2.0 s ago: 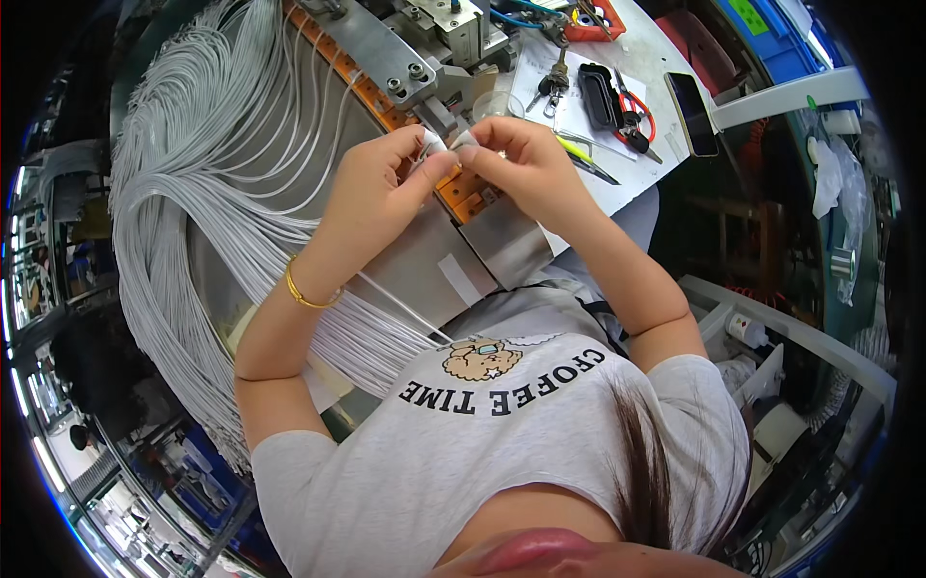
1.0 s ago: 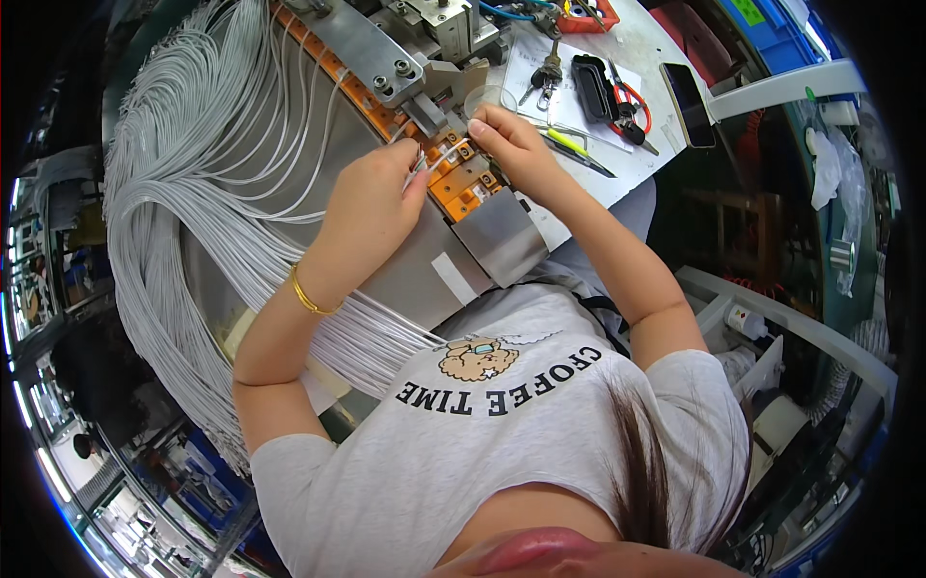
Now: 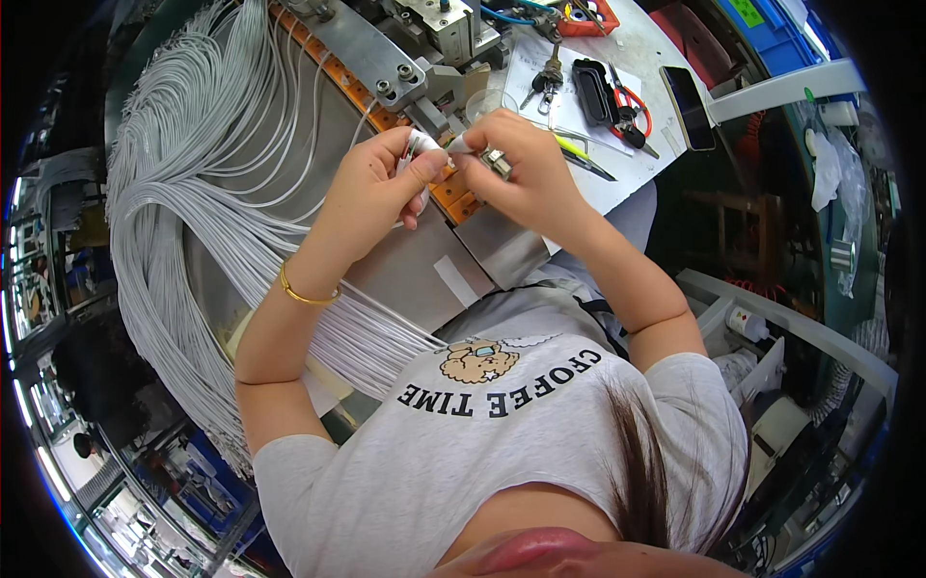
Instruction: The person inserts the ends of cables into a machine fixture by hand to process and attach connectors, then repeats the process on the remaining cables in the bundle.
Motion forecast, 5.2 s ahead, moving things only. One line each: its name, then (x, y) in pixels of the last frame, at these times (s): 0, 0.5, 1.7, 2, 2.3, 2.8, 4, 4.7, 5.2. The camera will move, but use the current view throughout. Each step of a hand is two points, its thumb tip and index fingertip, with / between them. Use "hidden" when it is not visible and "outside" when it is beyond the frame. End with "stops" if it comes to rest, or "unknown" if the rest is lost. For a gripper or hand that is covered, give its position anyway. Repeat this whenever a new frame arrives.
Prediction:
white cable: (443, 158) (454, 154) (441, 164) (441, 162) (367, 118) stops
white cable: hidden hidden hidden hidden (436, 167) (444, 167) (449, 163) (455, 146) (441, 163)
left hand: (447, 158)/(444, 167) (432, 171)/(422, 177) (418, 180)/(406, 180) (419, 170)/(406, 167) (441, 185)/(424, 193) (445, 176)/(435, 187) (444, 168)/(448, 170) (435, 165)/(426, 162) (426, 178)/(408, 180)
right hand: (463, 160)/(469, 151) (481, 129)/(487, 128) (473, 135)/(482, 131) (477, 141)/(484, 142) (460, 158)/(465, 142) (461, 174)/(464, 158) (471, 170)/(468, 160) (478, 142)/(480, 144) (473, 136)/(487, 131)

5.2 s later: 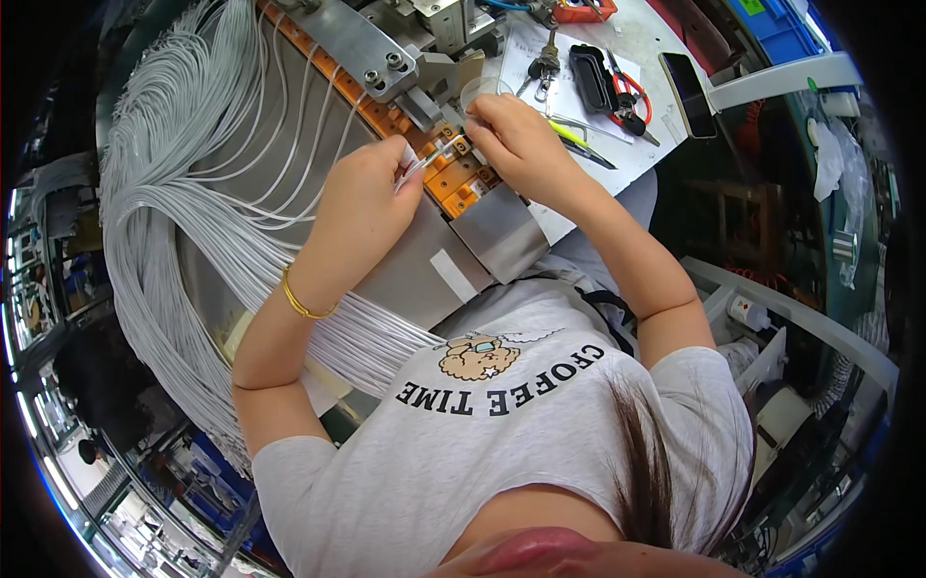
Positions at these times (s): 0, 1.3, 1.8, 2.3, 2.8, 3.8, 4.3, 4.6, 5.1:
white cable: (434, 155) (394, 128) hidden hidden hidden hidden hidden hidden hidden
white cable: hidden (442, 147) (441, 149) (439, 151) (432, 155) (351, 126) stops
white cable: hidden hidden hidden hidden hidden (438, 150) (437, 146) (445, 146) (458, 143)
left hand: (419, 170)/(400, 173) (431, 169)/(433, 164) (441, 157)/(437, 161) (422, 167)/(412, 168) (411, 146)/(401, 148) (437, 165)/(433, 165) (432, 153)/(431, 168) (437, 153)/(439, 162) (446, 150)/(446, 158)
right hand: (467, 126)/(482, 121) (457, 155)/(462, 141) (458, 150)/(464, 141) (466, 120)/(480, 124) (468, 115)/(485, 130) (460, 158)/(459, 142) (457, 158)/(459, 145) (463, 148)/(463, 133) (470, 147)/(473, 151)

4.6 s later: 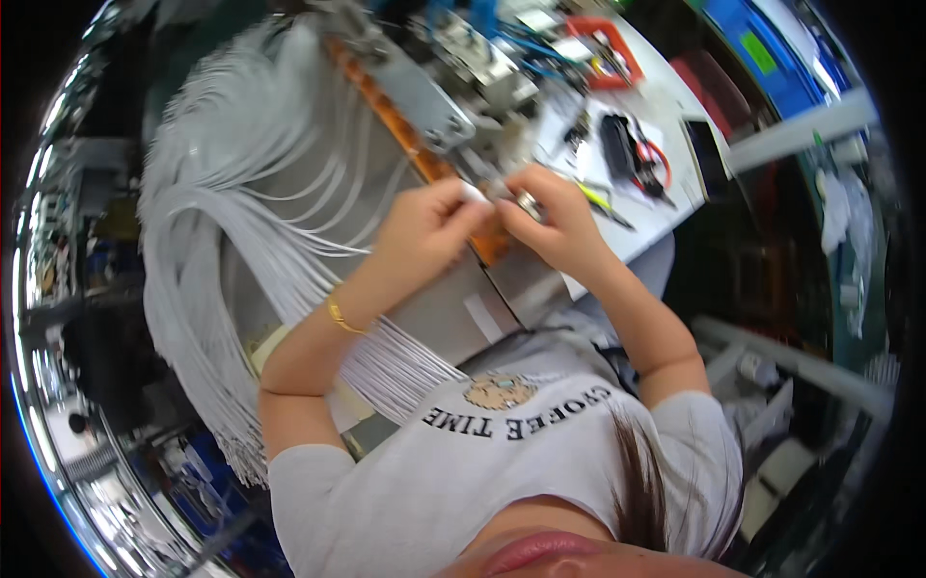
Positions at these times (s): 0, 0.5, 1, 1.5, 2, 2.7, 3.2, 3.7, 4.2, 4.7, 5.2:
large bundle of white cables: (263, 238) (263, 238) (263, 238) (263, 238) (263, 238) (263, 238) (263, 238) (263, 238) (263, 238) (263, 238) (247, 220)
white cable: (491, 202) (499, 202) (502, 205) (491, 210) (493, 210) (498, 203) (498, 202) (503, 190) (493, 186) (450, 240) (449, 243)
left hand: (484, 208)/(484, 216) (492, 207)/(490, 213) (498, 219)/(489, 224) (478, 224)/(463, 223) (481, 223)/(464, 220) (483, 215)/(471, 213) (481, 216)/(468, 213) unknown
right hand: (506, 206)/(507, 192) (512, 206)/(513, 209) (517, 196)/(525, 202) (518, 187)/(529, 192) (520, 184)/(534, 192) (523, 177)/(532, 195) (525, 176)/(534, 194) (525, 169)/(529, 187) (533, 168)/(535, 186) (516, 236)/(510, 236) (495, 241)/(497, 238)

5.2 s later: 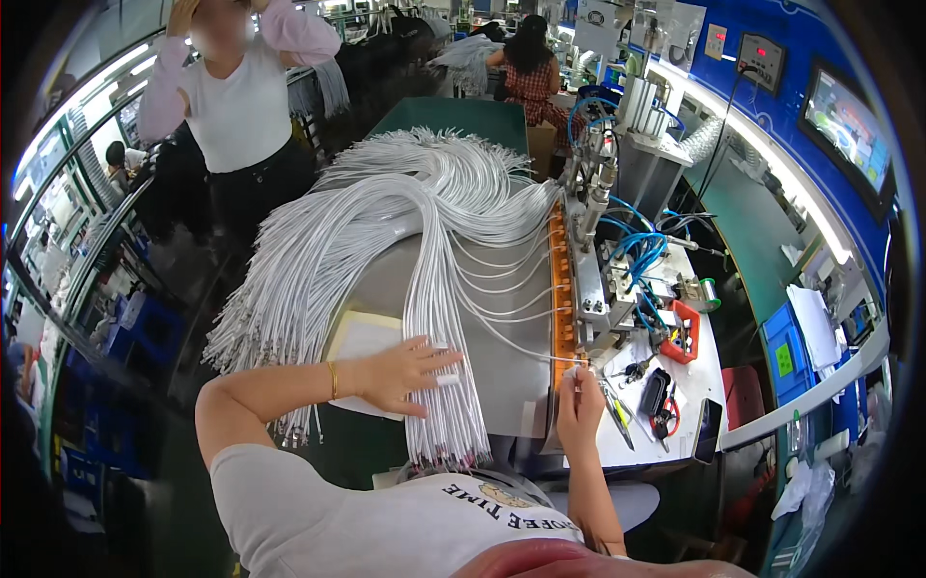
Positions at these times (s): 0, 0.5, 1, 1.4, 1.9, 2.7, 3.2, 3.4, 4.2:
large bundle of white cables: (434, 246) (438, 247) (443, 241) (437, 239) (442, 238) (434, 240) (448, 260) (461, 266) (461, 266)
small bunch of white cables: hidden hidden hidden hidden hidden hidden (492, 343) (559, 344) (565, 339)
left hand: (428, 414)/(459, 378) (476, 358)/(490, 341) (488, 403)/(512, 379) (477, 369)/(487, 351) (477, 372)/(489, 353) (436, 282)/(440, 279) (484, 337)/(491, 334) (560, 365)/(554, 361) (578, 353)/(565, 361)
right hand: (567, 376)/(568, 377) (562, 386)/(566, 387) (558, 390)/(562, 392) (550, 397)/(557, 396) (553, 398)/(559, 397) (555, 390)/(560, 390) (629, 370)/(622, 374) (605, 365)/(598, 370) (582, 360)/(588, 357)

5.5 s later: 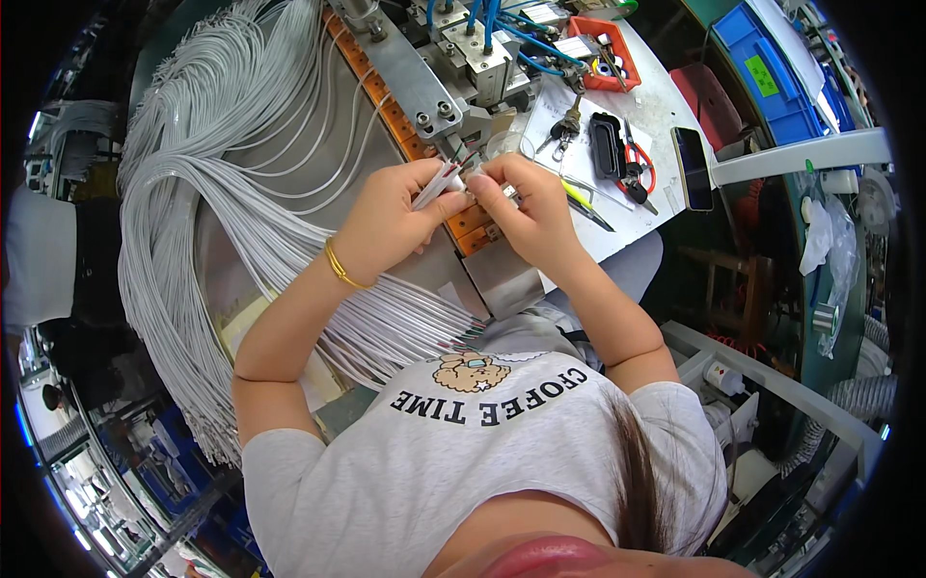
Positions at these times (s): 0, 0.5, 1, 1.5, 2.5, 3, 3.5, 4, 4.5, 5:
small bunch of white cables: (433, 186) (439, 193) (429, 187) (428, 168) (414, 169) (425, 169) (434, 181) (458, 156) (455, 175) (431, 183)
white cable: hidden hidden hidden hidden (397, 241) (464, 187) (463, 190) (475, 161) (465, 175) (457, 187)
left hand: (464, 197)/(455, 199) (447, 208)/(438, 196) (448, 200)/(432, 205) (452, 174)/(446, 182) (446, 180)/(439, 189) (451, 185)/(445, 192) (460, 199)/(456, 191) (467, 167)/(456, 164) (470, 183)/(467, 180) (438, 199)/(430, 190)
right hand: (476, 183)/(485, 186) (488, 170)/(495, 182) (691, 159)/(707, 158) (679, 166)/(705, 148) (434, 279)/(433, 267) (480, 192)/(490, 183) (477, 189)/(486, 180) (479, 164)/(475, 159) (481, 171)/(478, 172) (484, 167)/(492, 173)

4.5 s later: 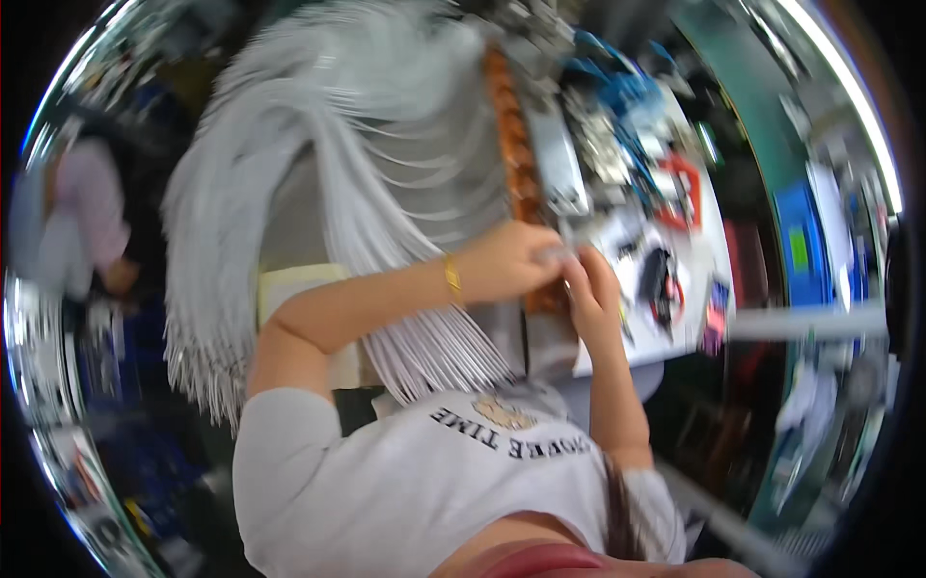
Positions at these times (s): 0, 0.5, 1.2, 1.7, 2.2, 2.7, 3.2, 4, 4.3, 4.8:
small bunch of white cables: (550, 254) (521, 252) (528, 246) (529, 246) (529, 249) (529, 241) (530, 234) (525, 250) (524, 243) (530, 250)
white cable: (557, 258) (542, 265) (513, 168) (513, 168) (513, 168) (513, 168) (513, 168) hidden hidden hidden
left hand: (561, 266)/(555, 262) (523, 268)/(517, 257) (543, 265)/(535, 270) (544, 269)/(536, 270) (546, 272)/(539, 271) (549, 262)/(543, 261) (554, 262)/(546, 262) (527, 268)/(514, 261) (539, 265)/(526, 260) (551, 274)/(535, 271)
right hand: (569, 260)/(563, 259) (567, 257)/(569, 263) (565, 263)/(570, 257) (562, 276)/(566, 268) (559, 273)/(555, 268) (561, 266)/(563, 257) (563, 262)/(570, 257) (563, 252)/(560, 264) (574, 254)/(573, 262) (557, 279)/(559, 269)

